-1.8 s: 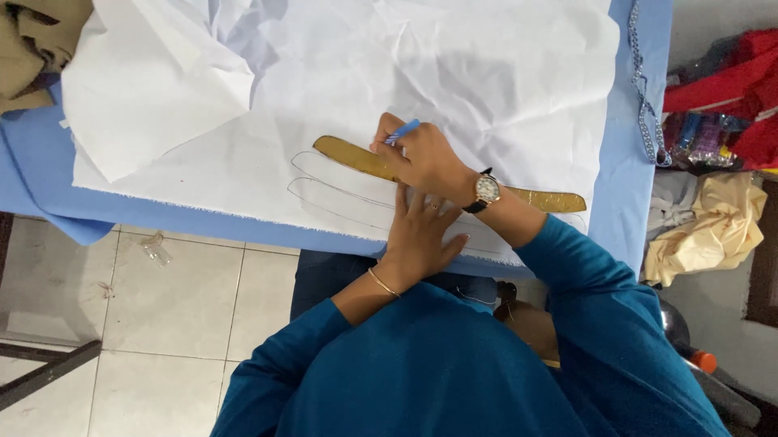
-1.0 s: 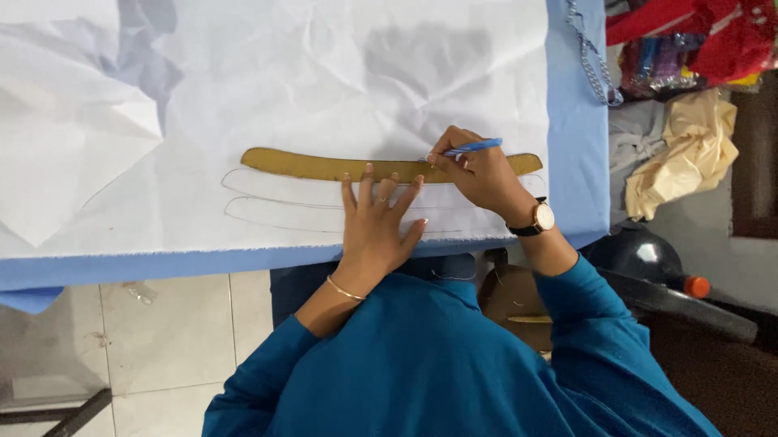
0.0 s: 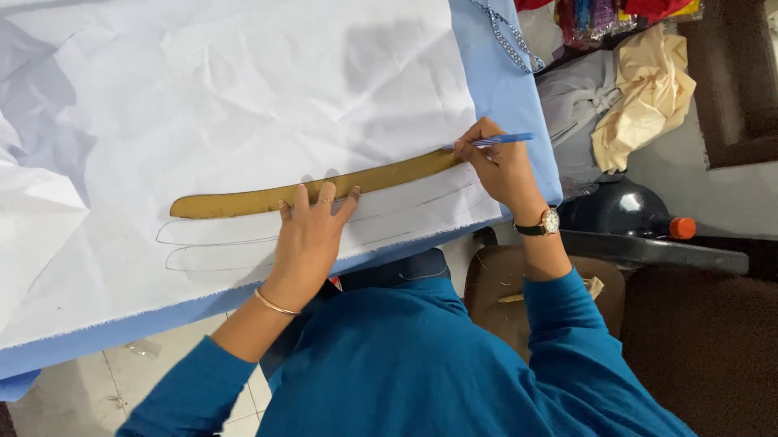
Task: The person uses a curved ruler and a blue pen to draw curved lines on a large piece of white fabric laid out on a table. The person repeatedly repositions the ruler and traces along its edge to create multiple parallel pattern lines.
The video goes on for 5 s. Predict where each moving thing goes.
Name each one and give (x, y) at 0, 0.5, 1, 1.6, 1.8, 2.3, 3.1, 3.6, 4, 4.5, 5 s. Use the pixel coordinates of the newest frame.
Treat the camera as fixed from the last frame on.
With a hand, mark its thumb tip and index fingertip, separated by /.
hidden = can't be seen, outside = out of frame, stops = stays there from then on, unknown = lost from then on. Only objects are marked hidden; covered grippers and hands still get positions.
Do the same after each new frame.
blue pen: (490, 142) (492, 145) (494, 145) (497, 141) (496, 138) (514, 138) (511, 145) (510, 152) stops
left hand: (322, 228)/(352, 194) (307, 214)/(350, 194) (300, 194)/(344, 189) (318, 182)/(399, 172) (318, 185)/(402, 174) (326, 186)/(400, 175) (330, 186)/(397, 175) (328, 185)/(397, 176) (326, 183)/(400, 176) (330, 181)/(399, 176) (334, 180)/(398, 175)
right hand: (455, 142)/(457, 143) (457, 142)/(461, 146) (457, 140)/(460, 143) (461, 136)/(463, 139) (460, 135)/(463, 137) (478, 132)/(481, 136) (477, 134)/(481, 139) (482, 140)/(486, 145) (484, 141)/(489, 148) stops

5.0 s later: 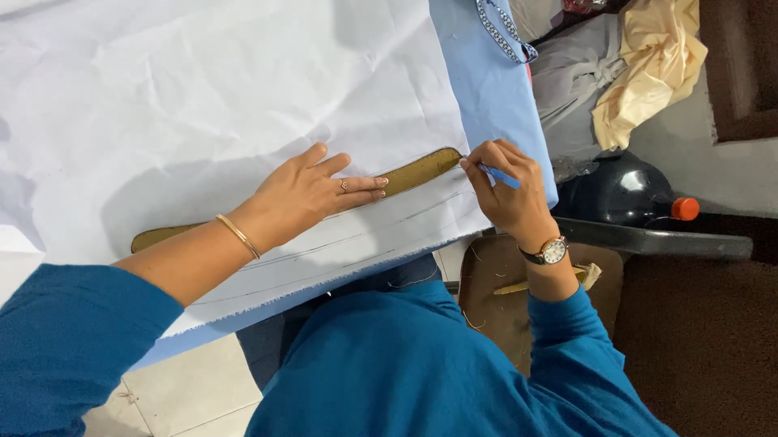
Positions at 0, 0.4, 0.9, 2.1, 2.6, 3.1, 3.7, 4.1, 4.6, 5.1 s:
blue pen: (492, 171) (486, 174) (489, 169) (475, 175) (479, 160) (490, 164) (478, 172) (472, 174) (446, 197) (489, 164)
right hand: (467, 158)/(472, 170) (464, 160)/(470, 172) (463, 156)/(472, 168) (457, 159)/(466, 172) (458, 150)/(467, 163) (465, 153)/(472, 166) (458, 158)/(466, 170) (454, 161)/(462, 173) (443, 174)/(445, 193) (460, 156)/(466, 167)

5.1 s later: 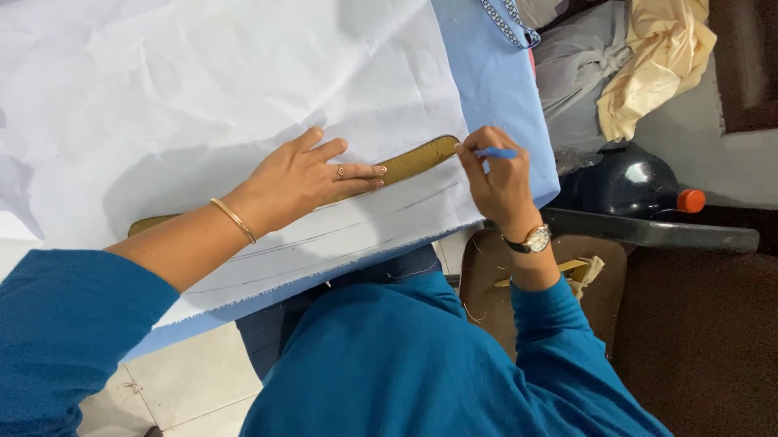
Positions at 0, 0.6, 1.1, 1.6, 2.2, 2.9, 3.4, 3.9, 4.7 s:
blue pen: (489, 152) (489, 152) (444, 175) (442, 175) (409, 189) (457, 173) (389, 200) (322, 227) (272, 243)
right hand: (459, 144)/(465, 155) (452, 145)/(460, 157) (414, 168)/(422, 179) (406, 173)/(414, 179) (373, 190)/(378, 192) (414, 170)/(421, 176) (352, 198)/(357, 201) (289, 221)/(291, 226) (237, 235)/(241, 236)

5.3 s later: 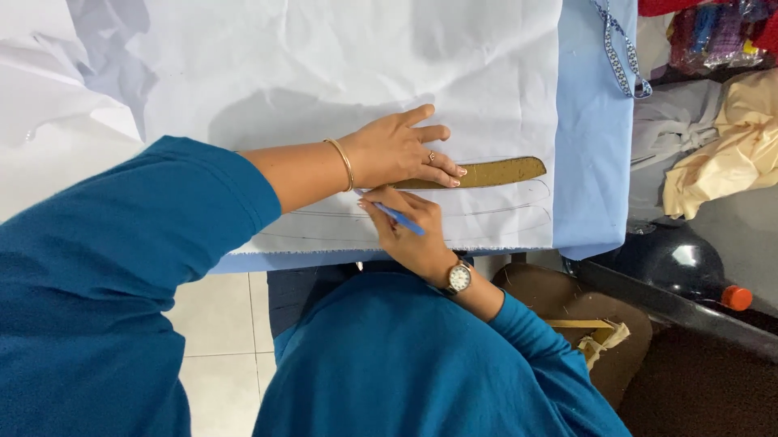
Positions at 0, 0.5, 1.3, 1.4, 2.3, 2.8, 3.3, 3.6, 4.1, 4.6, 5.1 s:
blue pen: (394, 215) (460, 202) (485, 187) (487, 187) (490, 185) (491, 184) (492, 184) (496, 182) (535, 168) (354, 197) (345, 197)
left hand: (395, 166)/(451, 186) (412, 173)/(445, 181) (408, 165)/(446, 182) (406, 164)/(446, 183) (289, 126)/(376, 163) (272, 133)/(348, 172) (276, 132)/(347, 172) (277, 136)/(347, 174) (268, 134)/(347, 173) (267, 143)/(342, 173) (269, 143)/(343, 174)
right hand: (368, 198)/(366, 200) (427, 190)/(431, 195) (490, 182)/(494, 176) (489, 178)/(494, 177) (489, 182)/(492, 181) (490, 178)/(498, 192) (490, 178)/(498, 193) (492, 180)/(497, 183) (514, 157)/(488, 161) (334, 197)/(335, 197) (325, 198)/(325, 195)

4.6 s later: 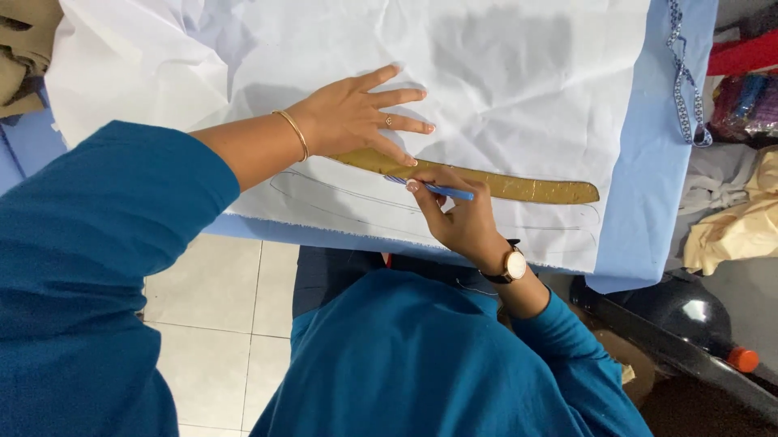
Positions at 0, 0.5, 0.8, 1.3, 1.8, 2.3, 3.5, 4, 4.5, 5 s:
blue pen: (432, 188) (423, 186) (411, 186) (370, 178) (356, 179) (337, 180) (349, 186) (416, 189) (564, 181) (572, 201)
left hand: (342, 125)/(408, 166) (342, 126)/(409, 167) (341, 130)/(409, 167) (357, 142)/(410, 169) (351, 148)/(411, 166) (353, 144)/(411, 166) (356, 143)/(410, 168) (344, 126)/(410, 167) (339, 117)/(418, 161) (407, 204)/(416, 158)
right hand: (413, 185)/(413, 185) (403, 184)/(404, 181) (390, 182)/(390, 178) (349, 171)/(347, 166) (333, 167)/(331, 163) (317, 165)/(311, 158) (329, 169)/(329, 166) (397, 181)/(396, 175) (567, 175)/(561, 172) (576, 196)/(577, 179)

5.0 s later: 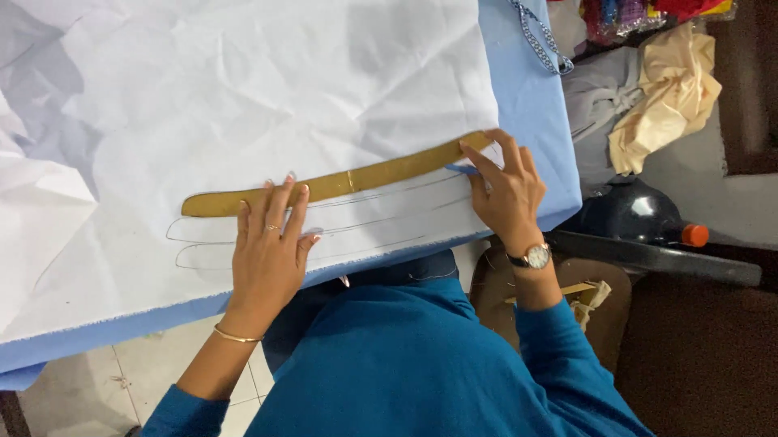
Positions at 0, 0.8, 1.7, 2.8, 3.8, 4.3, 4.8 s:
curved mustard-brown ruler: (349, 182) (333, 147) (336, 161) (335, 163) (342, 163) stops
blue pen: (468, 170) (570, 153) (472, 180) (477, 178) (487, 176) stops
left hand: (318, 233)/(308, 188) (312, 207)/(300, 164) (306, 214)/(300, 177) (306, 217)/(300, 181) (308, 217)/(308, 180) stops
right hand: (470, 164)/(463, 149) (585, 130)/(527, 94) (477, 150)/(473, 155) (463, 153)/(476, 160) (487, 147)/(489, 155) stops

